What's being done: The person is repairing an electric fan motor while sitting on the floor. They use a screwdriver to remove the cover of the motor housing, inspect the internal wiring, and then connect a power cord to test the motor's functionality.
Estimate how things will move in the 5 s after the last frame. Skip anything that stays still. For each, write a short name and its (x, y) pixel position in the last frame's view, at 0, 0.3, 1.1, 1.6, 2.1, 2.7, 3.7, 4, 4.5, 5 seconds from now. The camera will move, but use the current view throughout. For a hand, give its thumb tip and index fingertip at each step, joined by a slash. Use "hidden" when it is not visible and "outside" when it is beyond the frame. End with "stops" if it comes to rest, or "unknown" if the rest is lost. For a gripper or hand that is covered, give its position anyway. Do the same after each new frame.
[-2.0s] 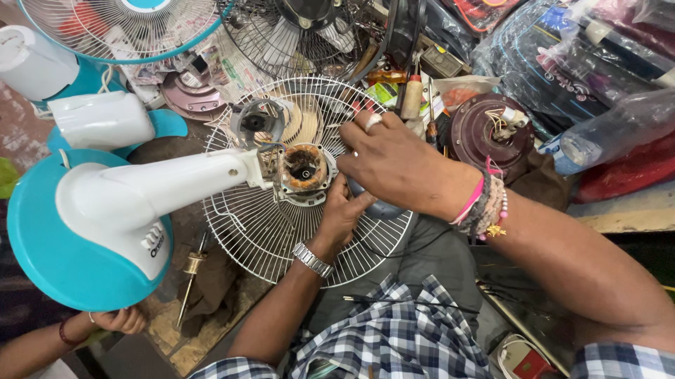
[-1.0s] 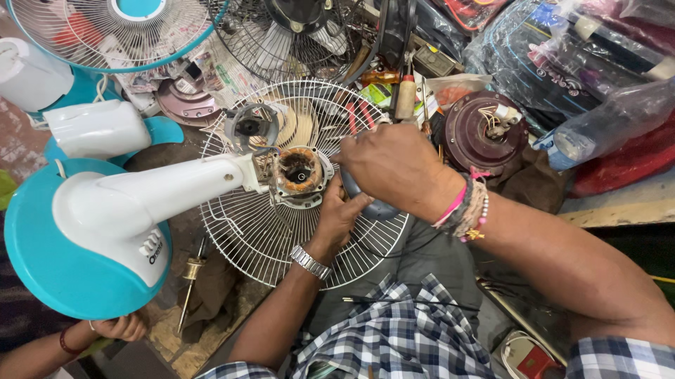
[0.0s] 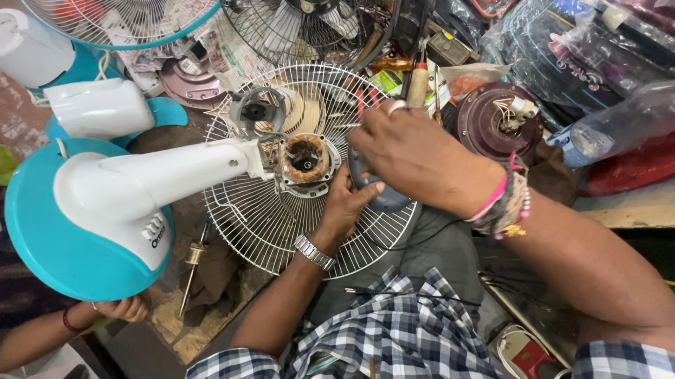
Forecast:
gray round plastic cover with handle: (382, 187) (380, 186) (379, 185) (378, 180) (380, 184) (382, 159) stops
yellow-handled screwdriver: (353, 125) hidden hidden hidden hidden (405, 164) (404, 192) (403, 199) (400, 201) (396, 202)
right hand: (372, 157)/(368, 140) (370, 168)/(355, 154) (367, 160)/(360, 141) (372, 153)/(374, 130) (363, 165)/(360, 148) (418, 173)/(418, 153) (405, 225)/(398, 208) (407, 213)/(411, 198) (395, 215)/(409, 206) (414, 226)/(400, 215)

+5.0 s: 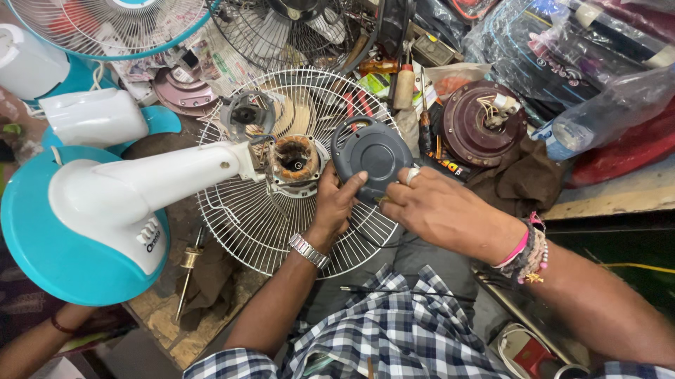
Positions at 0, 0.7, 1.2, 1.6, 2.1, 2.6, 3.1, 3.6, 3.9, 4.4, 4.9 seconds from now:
yellow-handled screwdriver: (386, 199) (393, 195) hidden hidden hidden hidden (393, 199) (424, 180) (446, 167) (450, 170) (434, 164)
right hand: (404, 222)/(390, 211) (389, 208)/(410, 183) (391, 213)/(403, 199) (388, 208)/(398, 195) (401, 219)/(382, 199) (402, 222)/(378, 199) (390, 219)/(405, 186) (401, 218)/(389, 201) (453, 179)/(458, 164) (451, 172)/(460, 165) (439, 171)/(445, 155)

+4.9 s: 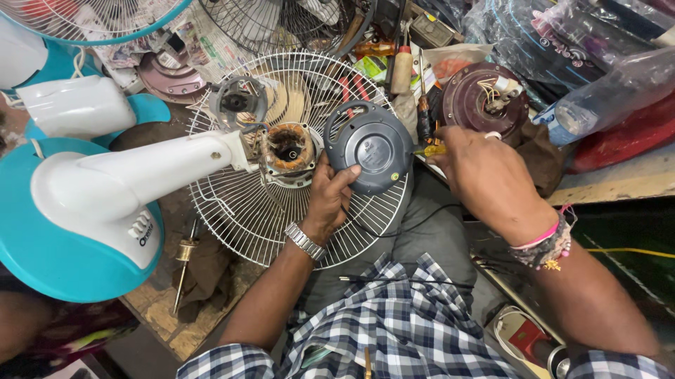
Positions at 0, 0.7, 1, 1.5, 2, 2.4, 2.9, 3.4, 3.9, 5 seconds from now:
right hand: (437, 158)/(444, 140) (427, 168)/(437, 115) (443, 166)/(428, 156) (430, 164)/(433, 132) (430, 151)/(455, 147) (424, 159)/(458, 148) (435, 145)/(450, 139) (434, 149)/(429, 135) (440, 166)/(423, 143) (436, 161)/(426, 149)

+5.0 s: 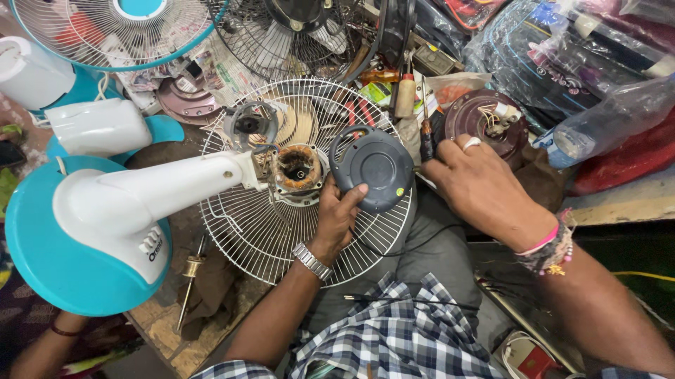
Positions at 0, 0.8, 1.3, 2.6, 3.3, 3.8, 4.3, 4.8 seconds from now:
gray round plastic cover with handle: (373, 168) (373, 167) (375, 169) (375, 164) (375, 155) (376, 157) (386, 159) (400, 157)
yellow cord reel housing with black cord: hidden hidden hidden (349, 175) (350, 167) (360, 179) (372, 187) (381, 184)
yellow-handled screwdriver: hidden hidden (459, 156) (397, 173) (394, 154) (394, 155) (403, 160) (436, 133)
left hand: (364, 187)/(357, 162) (364, 187)/(356, 161) (365, 188)/(356, 164) (359, 190)/(376, 159) (361, 178)/(370, 139) (352, 172)/(375, 152) (360, 163)/(350, 126) (366, 163)/(348, 127)
right hand: (437, 181)/(428, 169) (448, 178)/(434, 163) (460, 168)/(470, 143) (384, 213)/(388, 132) (374, 197)/(382, 120) (378, 201)/(391, 120) (387, 193)/(401, 126) (423, 147)/(435, 123)

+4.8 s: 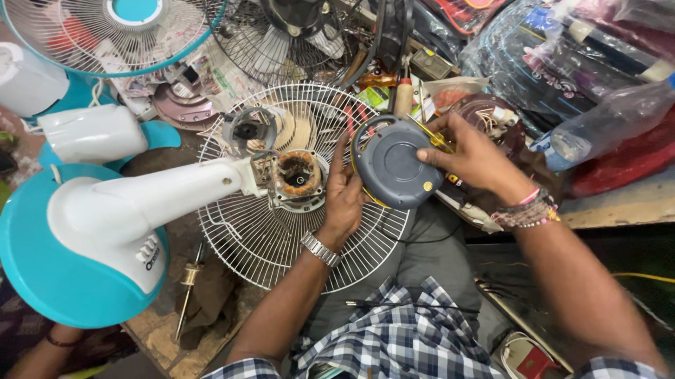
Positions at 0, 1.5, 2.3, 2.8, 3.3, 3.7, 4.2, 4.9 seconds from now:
gray round plastic cover with handle: (399, 162) (387, 187) (386, 188) (387, 190) (388, 188) (388, 192) (388, 188) (389, 194)
yellow-handled screwdriver: (433, 138) (423, 203) (438, 179) hidden hidden hidden hidden hidden
left hand: (364, 169)/(345, 133) (393, 232)/(392, 145) (390, 230)/(389, 147) stops
right hand: (421, 152)/(433, 128) (403, 216)/(409, 200) (428, 184)/(440, 176) (406, 177)/(427, 167) (419, 187)/(410, 176) (407, 184)/(396, 169) (408, 191)/(407, 157) (410, 194)/(394, 166)

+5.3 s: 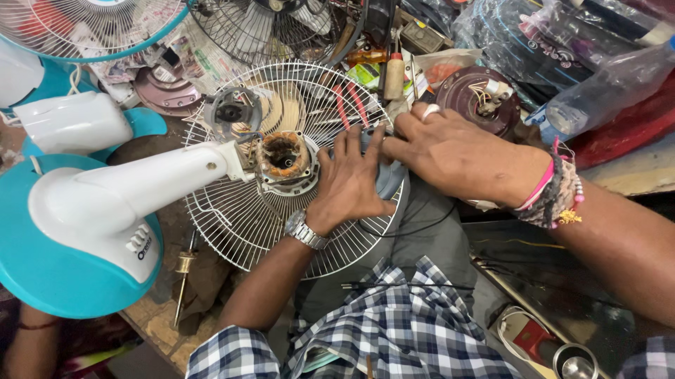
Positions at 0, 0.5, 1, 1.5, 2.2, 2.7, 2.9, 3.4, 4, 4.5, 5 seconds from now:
gray round plastic cover with handle: (384, 174) (383, 165) (381, 164) (382, 162) (369, 126) (369, 111) (368, 110) (354, 104) (345, 98) (344, 104) (344, 104)
yellow cord reel housing with black cord: hidden (401, 185) (392, 189) (385, 195) (402, 169) (404, 160) (404, 159) (395, 168) (394, 167) (394, 171) (392, 172)
yellow-handled screwdriver: hidden hidden (425, 184) (421, 177) (456, 140) (449, 131) (447, 128) (438, 137) (436, 134) (432, 143) (455, 117)
left hand: (391, 211)/(378, 123) (388, 209)/(379, 128) (389, 208)/(374, 128) (385, 209)/(380, 119) (343, 176)/(405, 92) (332, 146)/(403, 93) (336, 150)/(395, 93) (347, 163)/(396, 98) (352, 156)/(399, 100) (391, 172)/(376, 123) (387, 173)/(378, 149)
right hand: (403, 166)/(390, 142) (474, 158)/(458, 142) (410, 195)/(400, 192) (404, 188)/(398, 178) (438, 155)/(429, 152) (434, 144)/(427, 142) (432, 141)/(426, 139) (425, 152)/(419, 150) (423, 152)/(418, 151) (417, 158)/(411, 157) (451, 134)/(455, 115)

